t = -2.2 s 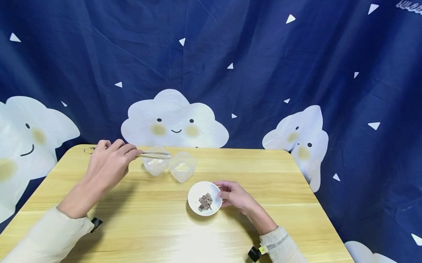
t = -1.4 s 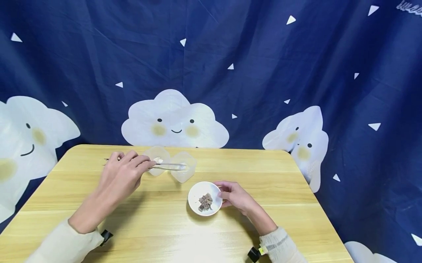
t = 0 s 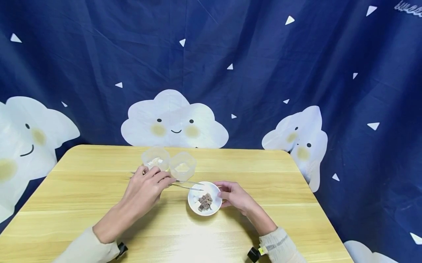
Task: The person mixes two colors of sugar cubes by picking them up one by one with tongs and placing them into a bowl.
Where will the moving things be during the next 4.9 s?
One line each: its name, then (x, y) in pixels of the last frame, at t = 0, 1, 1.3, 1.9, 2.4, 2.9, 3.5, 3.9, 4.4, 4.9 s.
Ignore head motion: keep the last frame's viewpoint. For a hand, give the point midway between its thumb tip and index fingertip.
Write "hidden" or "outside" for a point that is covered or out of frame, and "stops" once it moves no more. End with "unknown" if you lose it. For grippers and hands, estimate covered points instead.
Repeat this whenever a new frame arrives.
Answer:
metal tongs: (171, 182) (154, 161) (146, 156) (134, 151) (131, 149) (133, 150) (136, 153) stops
left hand: (169, 180) (154, 159) (143, 153) (131, 148) (126, 147) (129, 150) (132, 153) (134, 152) stops

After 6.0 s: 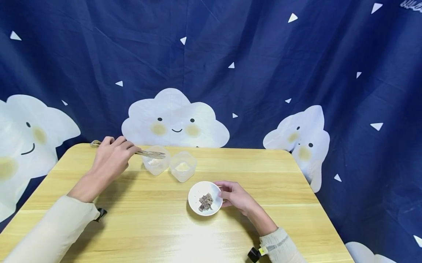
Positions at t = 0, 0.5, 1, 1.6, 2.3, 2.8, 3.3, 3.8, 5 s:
metal tongs: (134, 150) (133, 153) (144, 161) (162, 173) (170, 179) (165, 174) (151, 166) (138, 152) (143, 145)
white sugar cube: hidden (165, 156) (177, 165) (194, 180) (199, 188) hidden hidden hidden hidden
left hand: (129, 149) (127, 149) (139, 159) (155, 172) (164, 181) (165, 176) (153, 164) (138, 150) (140, 143)

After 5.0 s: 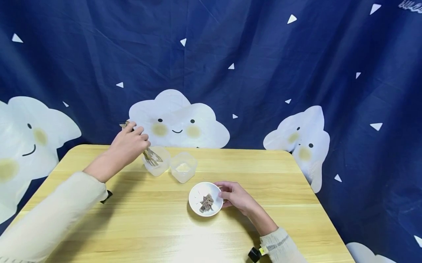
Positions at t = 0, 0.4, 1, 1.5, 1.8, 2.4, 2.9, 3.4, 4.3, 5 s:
metal tongs: (143, 145) (144, 146) (143, 147) (143, 148) (141, 148) (136, 146) (131, 145) (130, 147) (138, 153) (153, 165)
white sugar cube: hidden hidden hidden hidden hidden hidden hidden hidden (174, 156) (188, 170)
left hand: (141, 144) (142, 147) (141, 147) (140, 147) (138, 147) (135, 147) (133, 144) (131, 146) (137, 152) (153, 165)

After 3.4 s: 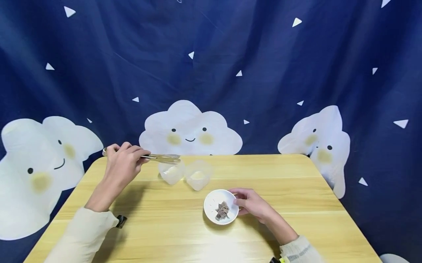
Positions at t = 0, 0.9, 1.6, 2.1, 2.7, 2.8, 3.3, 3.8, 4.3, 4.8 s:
metal tongs: (145, 156) (152, 161) (166, 172) (181, 183) (186, 188) (186, 188) (175, 177) (163, 164) (155, 155) (154, 153)
white sugar cube: hidden (186, 163) (200, 177) (213, 191) (217, 197) (217, 197) hidden hidden hidden hidden
left hand: (146, 155) (151, 161) (167, 173) (181, 184) (186, 189) (186, 188) (175, 177) (161, 163) (154, 154) (150, 151)

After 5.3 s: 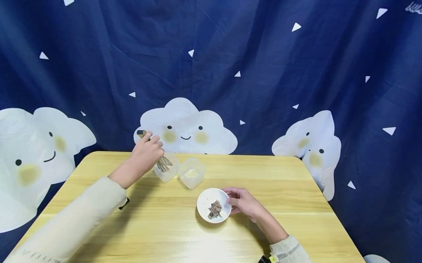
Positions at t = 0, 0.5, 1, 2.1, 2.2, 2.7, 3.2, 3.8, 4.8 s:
metal tongs: (156, 153) (159, 153) (158, 153) (158, 153) (158, 153) (152, 150) (150, 150) (158, 157) (174, 178)
white sugar cube: hidden hidden hidden hidden hidden hidden hidden (187, 167) (203, 188)
left hand: (154, 151) (158, 155) (157, 155) (158, 152) (156, 151) (147, 149) (145, 148) (156, 154) (174, 177)

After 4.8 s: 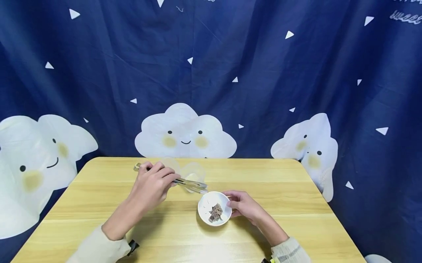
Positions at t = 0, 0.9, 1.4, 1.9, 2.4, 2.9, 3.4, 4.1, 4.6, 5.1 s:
metal tongs: (175, 180) (179, 188) (174, 187) (164, 193) (158, 199) (153, 204) stops
white sugar cube: (204, 189) (209, 197) hidden hidden hidden hidden hidden hidden hidden hidden
left hand: (175, 180) (180, 188) (175, 188) (165, 194) (156, 201) (151, 206) (151, 209) (153, 209) (154, 209) (153, 205)

